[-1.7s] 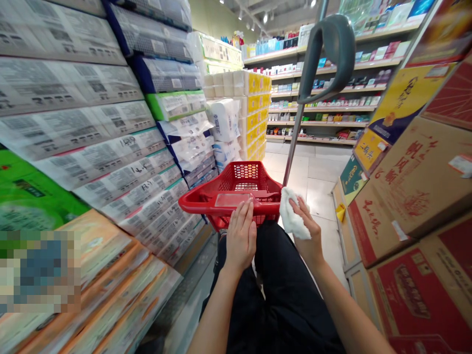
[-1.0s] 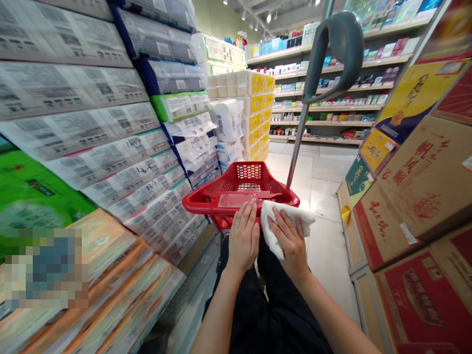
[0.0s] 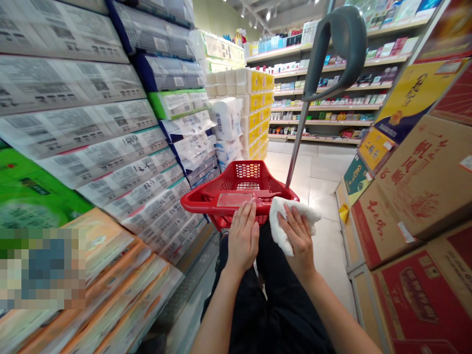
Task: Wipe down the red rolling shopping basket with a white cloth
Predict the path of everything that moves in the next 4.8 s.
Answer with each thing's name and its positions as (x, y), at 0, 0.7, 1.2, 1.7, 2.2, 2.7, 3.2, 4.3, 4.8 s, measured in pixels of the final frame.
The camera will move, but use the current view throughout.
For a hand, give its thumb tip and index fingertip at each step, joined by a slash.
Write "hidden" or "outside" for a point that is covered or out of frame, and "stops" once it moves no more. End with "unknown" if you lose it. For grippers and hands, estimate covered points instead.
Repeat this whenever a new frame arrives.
right hand: (283, 230)/(279, 214) (271, 234)/(263, 218) (284, 228)/(282, 210) (284, 232)/(275, 217) (286, 227)/(286, 210) (280, 232)/(274, 217) (286, 226)/(287, 205) (275, 232)/(268, 212) (288, 232)/(284, 212)

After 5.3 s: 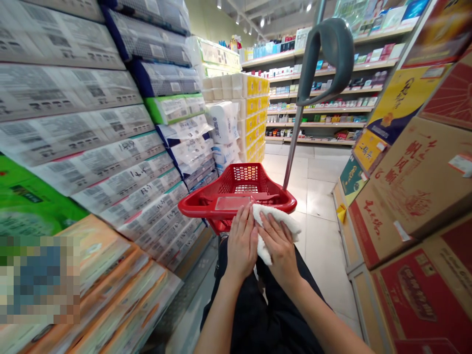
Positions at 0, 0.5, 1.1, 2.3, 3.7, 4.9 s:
white cloth: (275, 226) (299, 219) (290, 223) (297, 216) (287, 223) (293, 215)
right hand: (264, 240)/(254, 222) (298, 227)/(295, 208) (286, 234)/(277, 217) (292, 226)/(288, 207) (280, 234)/(272, 217) (289, 222)/(287, 205)

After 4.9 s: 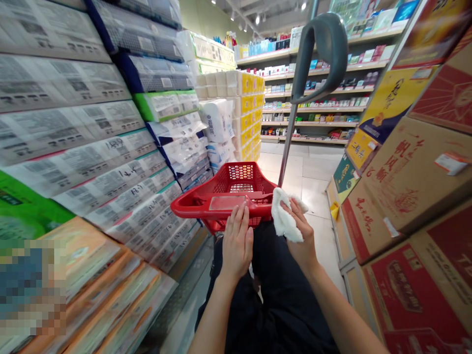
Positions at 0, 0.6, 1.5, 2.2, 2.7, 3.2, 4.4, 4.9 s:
white cloth: (287, 213) (272, 220) (269, 224) (270, 223) (289, 217) (269, 222) (280, 219) (277, 219)
right hand: (282, 221)/(281, 204) (263, 231)/(254, 214) (260, 238)/(250, 219) (261, 237)/(252, 217) (289, 227)/(285, 208) (259, 235)/(248, 217) (275, 231)/(265, 214) (265, 232)/(258, 212)

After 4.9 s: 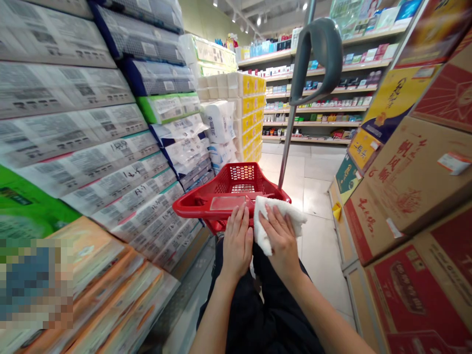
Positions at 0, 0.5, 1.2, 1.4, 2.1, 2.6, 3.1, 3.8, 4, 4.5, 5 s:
white cloth: (276, 219) (287, 217) (270, 223) (280, 219) (269, 223) (287, 212) (281, 209) (275, 214) (269, 225) (263, 248) (218, 209)
red rolling shopping basket: (237, 191) (237, 191) (237, 190) (236, 191) (236, 190) (236, 191) (237, 190) (241, 191) (240, 192) (253, 200) (266, 196)
right hand: (264, 232)/(258, 212) (283, 226)/(279, 208) (260, 234)/(249, 217) (277, 230)/(267, 214) (261, 235)/(248, 217) (287, 217)/(281, 201) (278, 210)/(270, 201) (270, 217)/(265, 208) (264, 226)/(259, 218) (255, 256)/(250, 233) (219, 223)/(206, 202)

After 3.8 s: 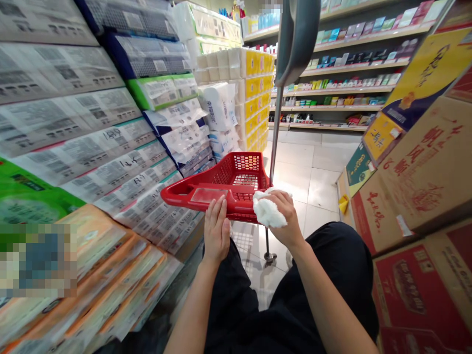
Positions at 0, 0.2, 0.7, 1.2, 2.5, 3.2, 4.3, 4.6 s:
white cloth: (269, 208) (262, 220) (253, 243) (212, 200) (198, 201) (231, 177) (194, 136) (204, 151)
red rolling shopping basket: (235, 183) (233, 185) (245, 194) (264, 188) (268, 194) (261, 208) (265, 206) (265, 206)
left hand: (226, 221)/(224, 201) (217, 228)/(216, 207) (204, 232)/(210, 211) (196, 176)/(202, 169) unknown
right hand: (264, 211)/(259, 202) (257, 221)/(252, 212) (245, 250)/(240, 227) (213, 215)/(200, 193) (200, 213)/(184, 197) (239, 188)/(215, 188) (207, 153)/(171, 158) (214, 165)/(189, 178)

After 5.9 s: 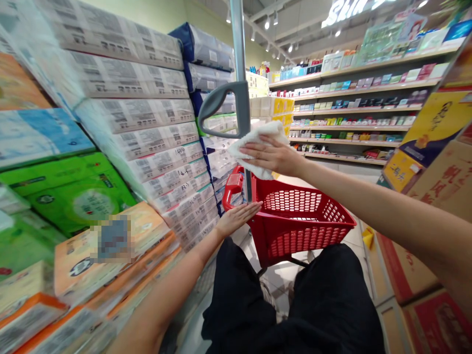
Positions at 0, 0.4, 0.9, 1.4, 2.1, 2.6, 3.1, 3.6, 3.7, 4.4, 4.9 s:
white cloth: (258, 149) (259, 162) (258, 179) (259, 187) (257, 149) (258, 158) (259, 180) (260, 184) (259, 161) (258, 140) (260, 138)
right hand: (261, 164)/(243, 163) (263, 176)/(246, 180) (261, 192)/(246, 197) (260, 198)/(246, 202) (260, 164)/(242, 167) (262, 172)/(245, 177) (262, 191)/(248, 196) (260, 196)/(248, 200) (261, 175)/(246, 179) (262, 156)/(243, 159) (263, 156)/(244, 159)

